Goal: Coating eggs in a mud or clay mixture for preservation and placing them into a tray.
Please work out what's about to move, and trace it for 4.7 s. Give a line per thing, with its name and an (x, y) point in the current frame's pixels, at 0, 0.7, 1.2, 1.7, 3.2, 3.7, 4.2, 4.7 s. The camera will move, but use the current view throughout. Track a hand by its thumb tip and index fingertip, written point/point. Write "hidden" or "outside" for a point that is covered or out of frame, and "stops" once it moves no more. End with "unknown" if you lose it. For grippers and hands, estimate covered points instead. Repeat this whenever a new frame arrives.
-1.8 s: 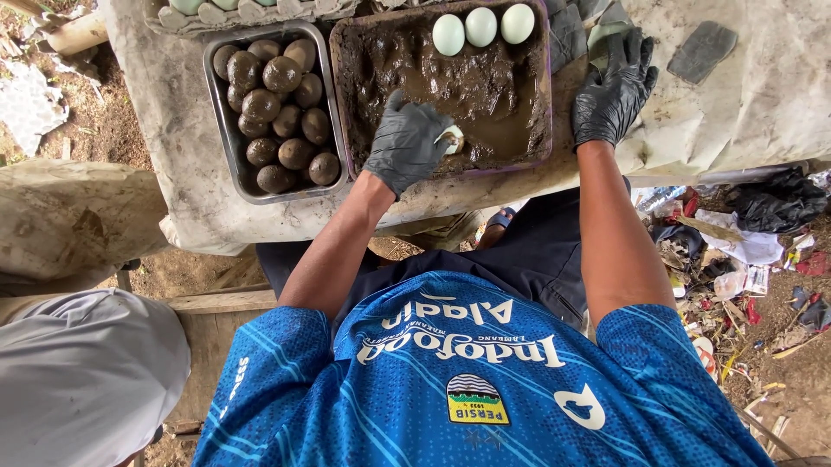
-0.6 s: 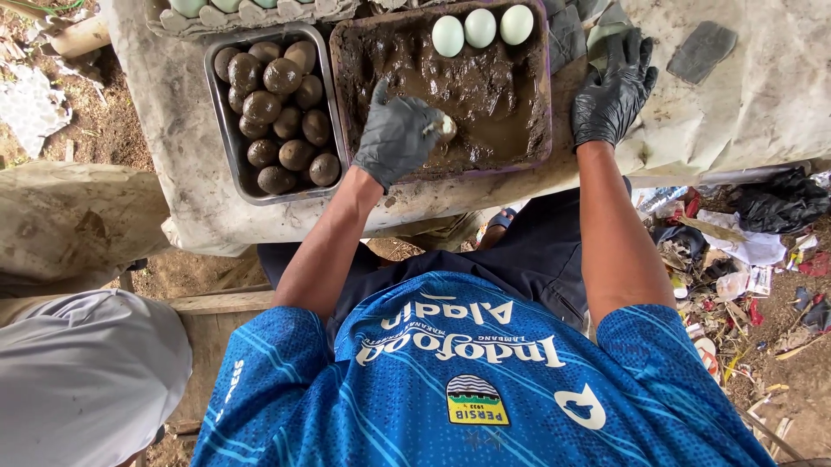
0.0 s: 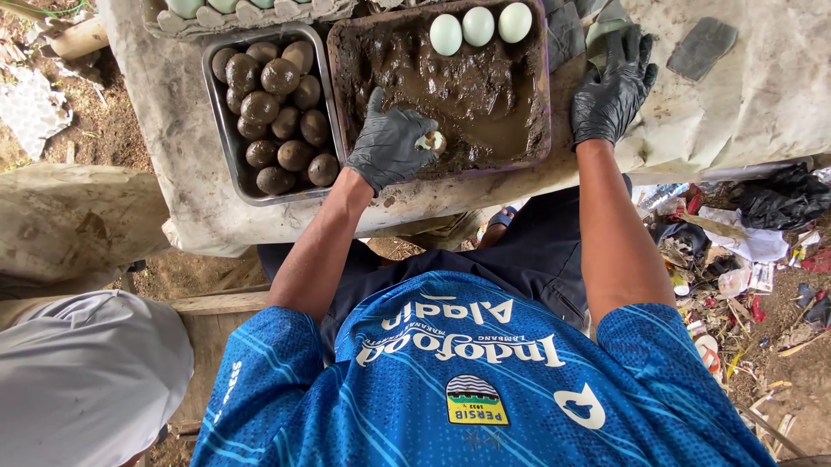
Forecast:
duck egg: (432, 143) (440, 145) (445, 139) (442, 128) (448, 137) (448, 125) (444, 129) (418, 144)
left hand: (439, 141)/(431, 129) (443, 151)/(443, 127) (450, 143)/(437, 131) (444, 132)/(438, 113) (428, 112)/(400, 74) (449, 122)/(443, 109) (446, 127)/(430, 131) (425, 143)/(414, 133)
right hand: (601, 72)/(642, 41) (595, 69)/(615, 56) (599, 70)/(616, 48) (597, 77)/(618, 46) (597, 71)/(615, 55) (595, 71)/(613, 54) (597, 71)/(610, 53) (599, 67)/(618, 37)

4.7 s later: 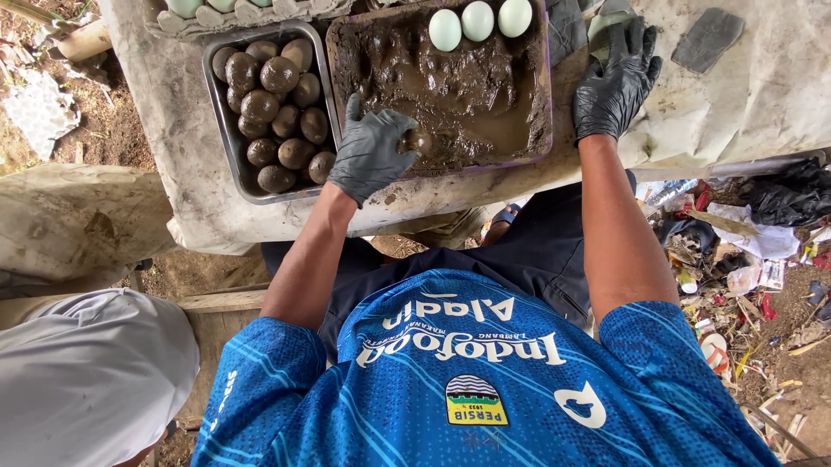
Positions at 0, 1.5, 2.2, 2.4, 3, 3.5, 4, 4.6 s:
duck egg: (418, 141) (435, 127) (435, 131) (423, 134) (437, 123) (435, 117) (437, 127) (439, 128)
left hand: (424, 140)/(413, 130) (430, 102)/(401, 68) (441, 132)/(428, 131) (415, 147)/(416, 119) (445, 127)/(438, 107) (435, 111)/(428, 98) (443, 123)/(430, 108) (447, 140)/(436, 105)

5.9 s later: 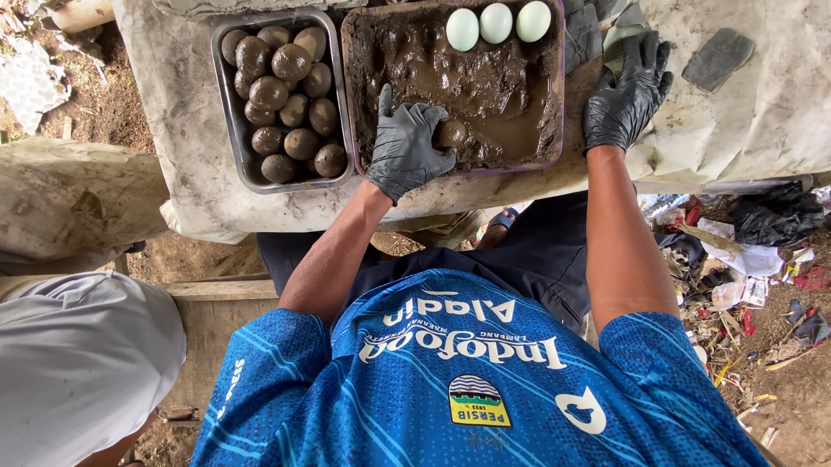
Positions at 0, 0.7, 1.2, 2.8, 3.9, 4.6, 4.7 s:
duck egg: (451, 134) (307, 104) (307, 94) stops
duck egg: (462, 30) (462, 30) (462, 30) (470, 22) (445, 127) (454, 108) (459, 110)
left hand: (449, 143)/(437, 110) (322, 112)/(301, 91) (314, 110)/(299, 78) (481, 28)/(459, 23) (443, 136)/(439, 113) (466, 112)/(451, 87) (467, 115)/(457, 88)
right hand: (612, 73)/(630, 58) (614, 66)/(646, 43) (624, 66)/(655, 48) (613, 68)/(654, 46) (620, 65)/(644, 39) (617, 68)/(643, 50) (616, 69)/(647, 50)

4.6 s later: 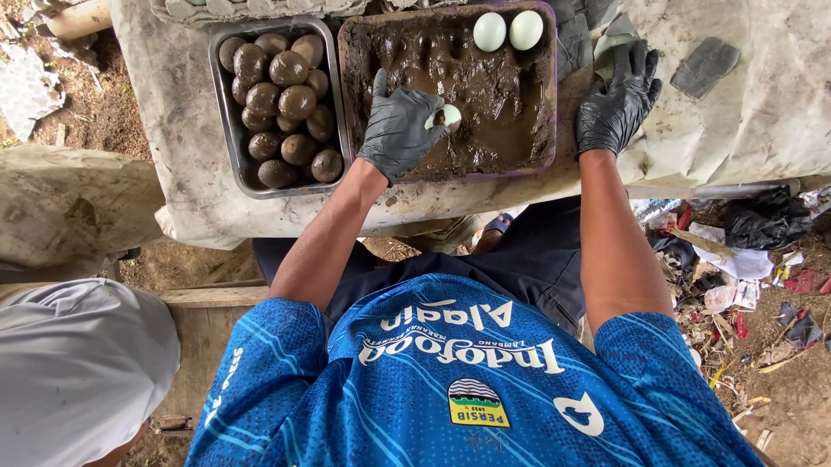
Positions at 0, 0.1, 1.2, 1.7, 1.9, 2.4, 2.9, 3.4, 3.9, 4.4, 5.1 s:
duck egg: (445, 119) (450, 121) (421, 142) (453, 139) (442, 131) (434, 132) (441, 138) (438, 140) (455, 143) (447, 129) (444, 133)
left hand: (457, 123)/(442, 99) (458, 127)/(448, 99) (430, 138)/(417, 135) (460, 138)/(461, 126) (453, 125)/(438, 122) (439, 120)/(438, 137) (444, 126)/(443, 133) (442, 124)/(434, 132) (456, 137)/(446, 150) (446, 138)/(442, 113) (446, 135)/(443, 120)
right hand: (605, 79)/(630, 63) (604, 81)/(634, 62) (603, 83)/(627, 59) (606, 80)/(631, 50) (604, 80)/(629, 63) (602, 81)/(630, 60) (603, 83)/(626, 47) (606, 88)/(624, 56) (601, 82)/(625, 62) (602, 82)/(636, 59) (601, 77)/(625, 70)

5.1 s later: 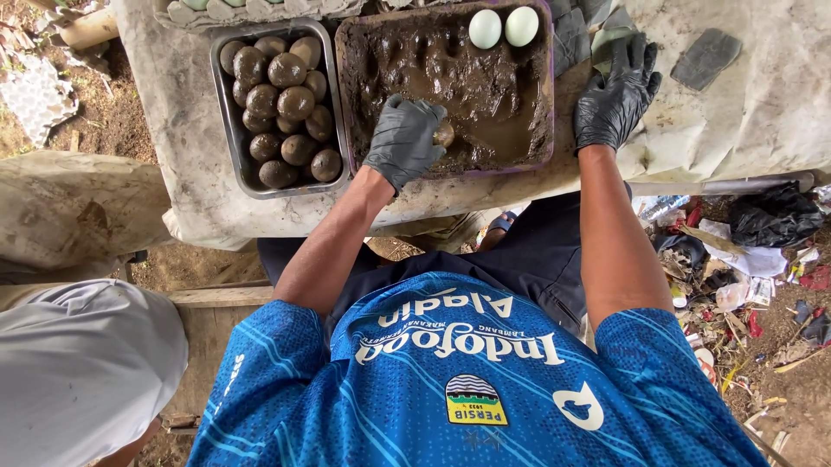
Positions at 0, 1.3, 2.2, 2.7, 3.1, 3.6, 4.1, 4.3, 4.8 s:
left hand: (443, 136)/(440, 120) (425, 132)/(424, 130) (442, 148)/(439, 137) (432, 135)/(425, 144) (437, 159)/(427, 128) (413, 91)/(425, 110) (454, 130)/(425, 138) (446, 112)/(433, 122) (438, 147)/(434, 125)
right hand: (600, 74)/(625, 65) (600, 75)/(626, 40) (601, 75)/(629, 36) (600, 78)/(621, 40) (598, 73)/(631, 59) (592, 75)/(621, 63) (595, 69)/(615, 50) (595, 73)/(628, 52) (595, 76)/(621, 59)

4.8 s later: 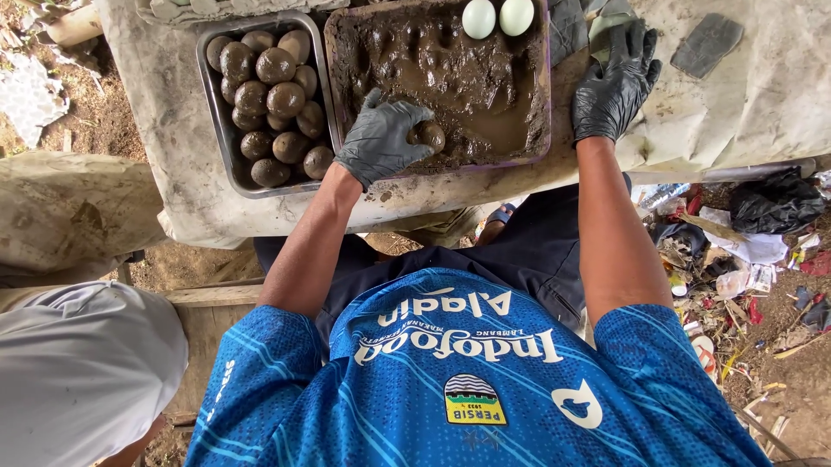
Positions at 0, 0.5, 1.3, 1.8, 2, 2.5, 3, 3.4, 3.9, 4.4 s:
duck egg: (430, 136) (446, 136) (434, 137) (449, 133) (439, 125) (424, 130) (438, 129) (425, 140) (429, 129) (415, 129)
left hand: (434, 142)/(431, 119) (447, 125)/(439, 134) (423, 151)/(435, 113) (455, 132)/(451, 125) (445, 116)/(421, 123) (425, 121)/(409, 124) (445, 108)/(442, 130) (427, 151)/(415, 138) (438, 130)/(436, 116) (418, 121)/(413, 111)

